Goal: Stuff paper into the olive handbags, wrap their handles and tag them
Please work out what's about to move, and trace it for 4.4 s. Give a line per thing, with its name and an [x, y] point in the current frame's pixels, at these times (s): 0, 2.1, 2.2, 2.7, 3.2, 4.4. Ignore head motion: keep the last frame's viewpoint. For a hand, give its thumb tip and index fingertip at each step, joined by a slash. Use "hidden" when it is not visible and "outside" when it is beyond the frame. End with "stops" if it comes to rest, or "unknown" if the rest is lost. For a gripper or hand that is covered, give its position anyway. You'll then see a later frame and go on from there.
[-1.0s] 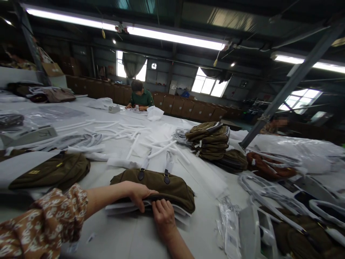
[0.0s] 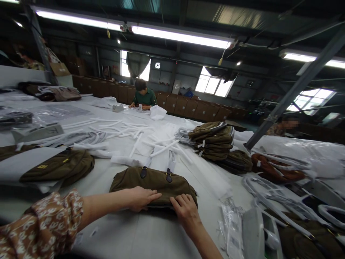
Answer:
olive handbag: [155, 189] [151, 187] [148, 188] [153, 192] stops
white wrapping strip: hidden [157, 156] [154, 165] [156, 179] [156, 185] [158, 187]
left hand: [145, 211]/[162, 194] [148, 203]/[157, 197] [149, 206]/[159, 200] [146, 214]/[161, 209] [145, 214]/[161, 211] [144, 213]/[158, 205]
right hand: [171, 203]/[169, 199] [161, 152]/[160, 156] [159, 166]/[156, 167] [162, 196]/[156, 188] [160, 205]/[153, 195] [164, 189]/[159, 187]

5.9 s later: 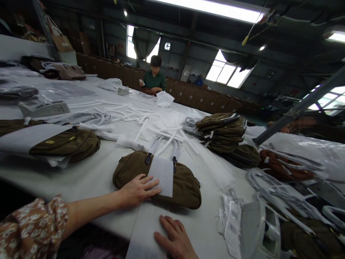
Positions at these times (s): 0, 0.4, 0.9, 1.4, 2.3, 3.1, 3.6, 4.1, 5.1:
olive handbag: [156, 180] [158, 178] [160, 176] [160, 177] [157, 181] [151, 179] [151, 179] [151, 179] [151, 172]
white wrapping strip: [160, 180] [163, 180] [163, 177] [163, 173] [163, 180] [160, 181] [160, 181] [160, 180] [163, 173]
left hand: [149, 196]/[161, 191] [146, 197]/[162, 190] [154, 177]/[155, 169] [150, 176]/[154, 166] [160, 203]/[167, 181] [155, 199]/[164, 186] [154, 199]/[164, 186] [156, 198]/[166, 185] [163, 186]/[168, 181]
right hand: [166, 251]/[156, 237] [174, 185]/[172, 192] [172, 172]/[171, 177] [158, 189]/[156, 176] [183, 181]/[183, 171] outside outside unknown

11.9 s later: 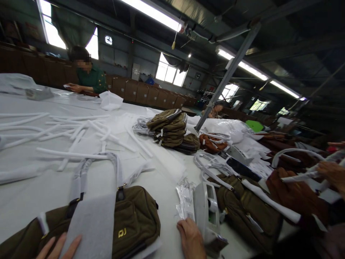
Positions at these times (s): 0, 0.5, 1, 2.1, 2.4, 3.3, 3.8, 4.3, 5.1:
olive handbag: hidden outside outside outside outside [72, 219] [49, 217] [44, 217] [36, 215]
hang tag with string: [186, 209] [177, 206] [154, 224] outside [104, 242] hidden hidden hidden [67, 196]
right hand: [180, 225]/[178, 229] [190, 183]/[188, 187] [178, 178]/[177, 179] [140, 210]/[137, 203] [126, 190]/[130, 167] [83, 189]/[85, 197] [78, 187]/[78, 194] [73, 186]/[73, 187] [67, 182]/[69, 188]

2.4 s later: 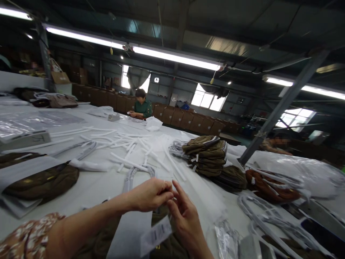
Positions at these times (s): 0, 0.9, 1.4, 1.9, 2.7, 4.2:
olive handbag: [140, 236] [124, 215] [115, 204] [113, 202] [114, 198] [114, 198]
hang tag with string: [157, 235] hidden hidden hidden [128, 200] [126, 191]
left hand: [170, 193]/[165, 198] [133, 184]/[128, 189] [130, 179]/[130, 182] [120, 184]/[120, 184] [124, 181]/[122, 184] [123, 183]/[127, 178]
right hand: [173, 200]/[174, 183] [135, 192]/[135, 199] [129, 189]/[128, 195] [127, 187]/[126, 189] [125, 183]/[124, 188] [125, 184]/[126, 174]

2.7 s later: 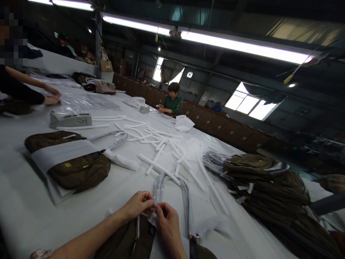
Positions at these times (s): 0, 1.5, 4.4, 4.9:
hang tag with string: [153, 219] [153, 207] [51, 137] hidden
white foam tube: [159, 168] [159, 168] [159, 168] [181, 196]
left hand: [156, 201]/[152, 203] [156, 208]/[159, 196] unknown
right hand: [157, 203]/[154, 209] [157, 206]/[158, 189] [123, 189]/[125, 178] [198, 201]/[195, 195]

